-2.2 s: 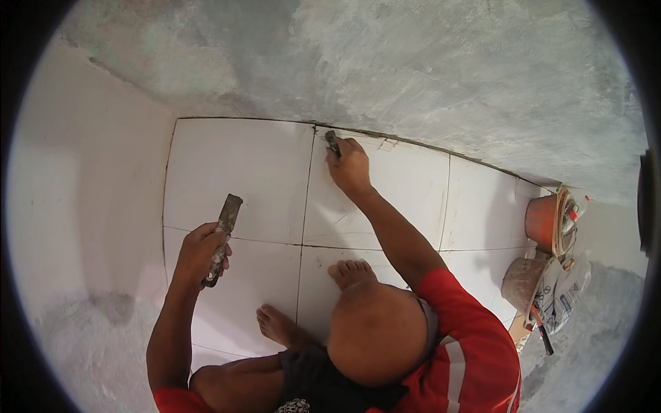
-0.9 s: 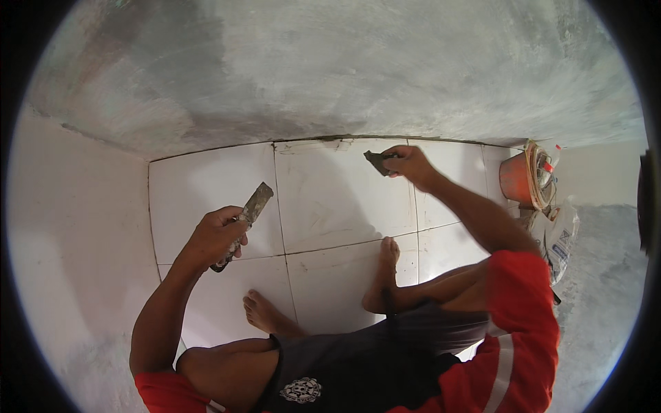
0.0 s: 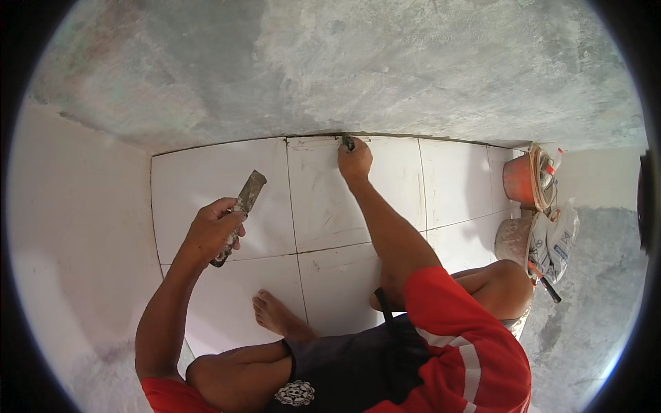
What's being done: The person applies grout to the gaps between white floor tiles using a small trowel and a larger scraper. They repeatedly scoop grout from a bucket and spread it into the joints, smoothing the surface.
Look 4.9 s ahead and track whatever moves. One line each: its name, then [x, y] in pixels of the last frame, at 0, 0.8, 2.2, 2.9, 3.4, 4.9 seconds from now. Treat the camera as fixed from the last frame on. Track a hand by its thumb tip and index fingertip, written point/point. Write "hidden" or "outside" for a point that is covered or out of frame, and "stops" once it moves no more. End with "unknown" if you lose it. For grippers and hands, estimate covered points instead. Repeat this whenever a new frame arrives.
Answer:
grout-stained putty knife: [240, 214] [227, 218] [229, 231] [230, 233] [223, 236] [224, 236]
small dark grout spreader: [348, 144] [379, 150] [253, 219] [265, 217] [335, 188] [371, 178]
left hand: [243, 214]/[245, 212] [230, 219]/[233, 216] [230, 226]/[236, 224] [234, 231]/[237, 228] [225, 235]/[229, 233] [227, 235]/[230, 234]
right hand: [345, 144]/[349, 139] [373, 147]/[374, 148] [266, 233]/[251, 215] [271, 221]/[258, 212] [337, 194]/[334, 183] [373, 180]/[375, 175]

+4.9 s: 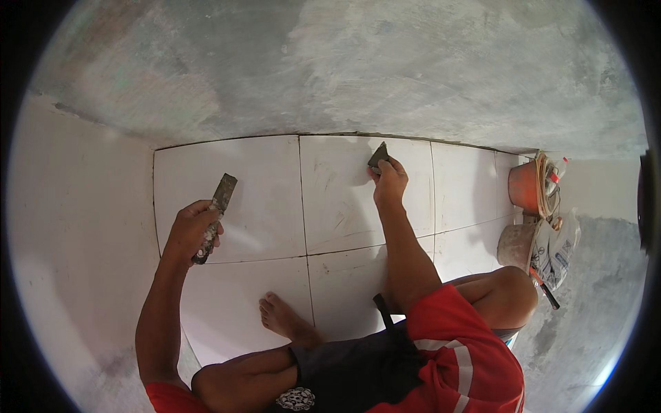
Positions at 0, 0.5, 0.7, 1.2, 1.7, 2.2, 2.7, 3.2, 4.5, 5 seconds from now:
grout-stained putty knife: [215, 214] [221, 211] [218, 216] [223, 209] [228, 209] [223, 212] [222, 212] [225, 212] [223, 209] [207, 199]
small dark grout spreader: [379, 158] [289, 161] [240, 175] [267, 159] [274, 194] [363, 153] [379, 154] [345, 144] [273, 170] [286, 192]
left hand: [217, 213]/[221, 212] [222, 205]/[229, 204] [220, 204]/[229, 205] [226, 205]/[232, 205] [225, 210]/[235, 202] [222, 214]/[228, 209] [221, 212]/[229, 210] [226, 210]/[233, 207] [226, 209]/[233, 205] [210, 196]/[217, 196]
right hand: [381, 161]/[382, 156] [292, 171]/[291, 155] [256, 195]/[241, 175] [281, 169]/[266, 155] [283, 190]/[269, 182] [362, 159]/[363, 152] [383, 156]/[383, 153] [348, 154]/[354, 145] [279, 175]/[265, 163] [298, 197]/[287, 185]

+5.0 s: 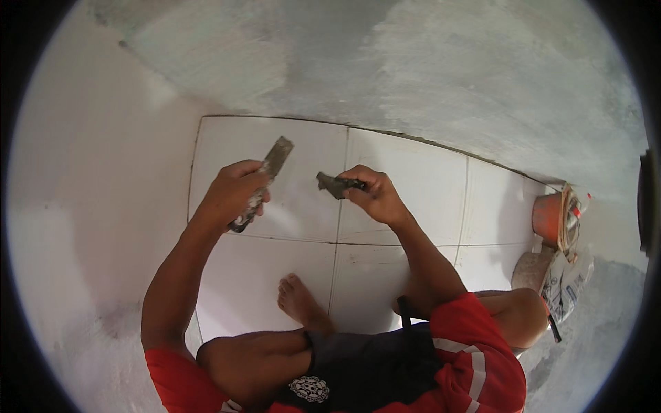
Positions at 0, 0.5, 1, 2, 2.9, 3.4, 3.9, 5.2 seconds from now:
grout-stained putty knife: [263, 179] [269, 184] [289, 188] [274, 183] [271, 183] [270, 180] [267, 180] [269, 173]
small dark grout spreader: [339, 185] [404, 160] [331, 163] [467, 163] [437, 148] [359, 126] [303, 143] [312, 180]
left hand: [269, 176]/[273, 177] [272, 182]/[274, 184] [293, 181]/[297, 184] [274, 177]/[279, 179] [273, 176]/[278, 177] stops
right hand: [349, 191]/[340, 179] [407, 163]/[407, 158] [337, 173]/[337, 159] [462, 164]/[467, 166] [433, 152]/[434, 151] [354, 132]/[354, 130] [303, 153]/[299, 137] [330, 183]/[312, 171]

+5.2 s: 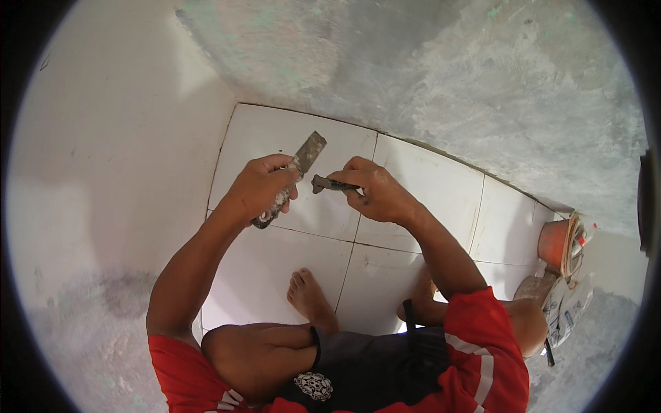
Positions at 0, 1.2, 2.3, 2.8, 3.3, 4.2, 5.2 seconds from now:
grout-stained putty knife: [292, 173] [287, 183] [280, 182] [278, 183] [280, 181] [288, 185] [301, 183]
small dark grout spreader: [334, 185] [400, 154] [394, 158] [422, 158] [412, 161] [319, 179] [351, 178]
left hand: [295, 175]/[300, 174] [290, 181]/[292, 183] [283, 180]/[285, 181] [281, 179]/[284, 180] [284, 179]/[286, 180] [289, 174]/[294, 179] [307, 184]/[308, 181]
right hand: [351, 190]/[335, 177] [396, 158]/[402, 154] [392, 162]/[398, 157] [412, 152]/[418, 156] [398, 157]/[403, 155] [334, 201]/[322, 172] [358, 188]/[346, 176]

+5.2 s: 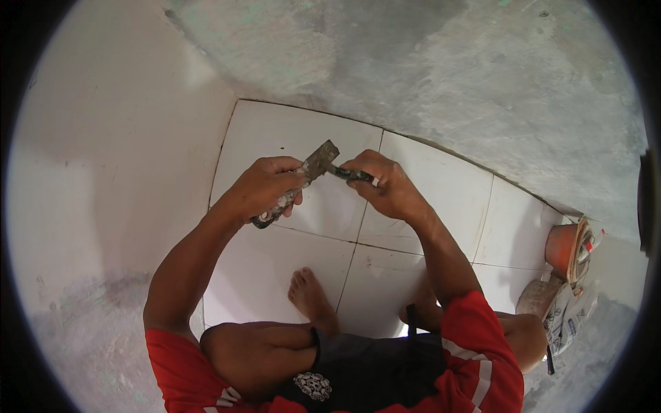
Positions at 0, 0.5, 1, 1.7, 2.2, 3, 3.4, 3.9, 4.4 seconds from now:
grout-stained putty knife: [299, 179] [286, 182] [289, 184] [288, 186] [290, 188] [298, 194] [297, 196] [277, 218] [339, 290]
small dark grout spreader: [349, 173] [413, 175] [387, 149] [436, 171] [391, 154] [428, 162] [338, 154] [324, 127] [357, 96]
left hand: [304, 180]/[307, 177] [290, 178]/[293, 180] [292, 181]/[294, 181] [292, 185]/[292, 185] [294, 186]/[297, 184] [302, 190]/[303, 191] [300, 193]/[300, 193] [281, 211]/[281, 215] [337, 285]/[340, 287]
right hand: [356, 184]/[345, 172] [414, 180]/[411, 174] [386, 158]/[392, 156] [429, 172]/[432, 171] [391, 160]/[395, 156] [423, 164]/[428, 163] [339, 164]/[341, 160] [324, 133]/[320, 124] [359, 99]/[353, 98]

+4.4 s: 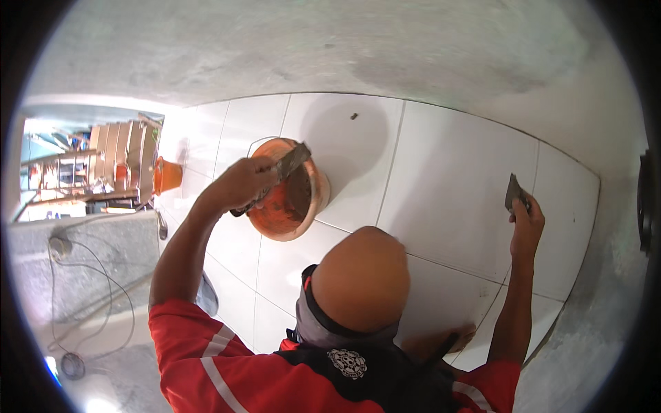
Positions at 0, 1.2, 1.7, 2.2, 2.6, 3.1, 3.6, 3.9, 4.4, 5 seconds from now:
grout-stained putty knife: [273, 178] [284, 196] [256, 205] [272, 198] [324, 229] [535, 245] [535, 133] [488, 189] [467, 209] [472, 211]
small dark grout spreader: [515, 194] [420, 202] [397, 198] [327, 201] [409, 268] [527, 320] [587, 303] [587, 317] [582, 291] [583, 288]
left hand: [277, 173]/[278, 179] [281, 208]/[285, 206] [255, 204]/[263, 208] [265, 202]/[280, 203] [318, 232]/[337, 232] [542, 249]/[530, 243] [537, 127]/[529, 137] [488, 184]/[487, 191] [463, 206]/[468, 213] [470, 209]/[475, 215]
right hand: [513, 197]/[513, 189] [420, 205]/[425, 197] [396, 207]/[401, 192] [337, 218]/[325, 195] [415, 282]/[408, 262] [520, 337]/[530, 318] [591, 307]/[583, 300] [593, 319]/[586, 317] [582, 282]/[576, 294] [582, 288]/[579, 293]

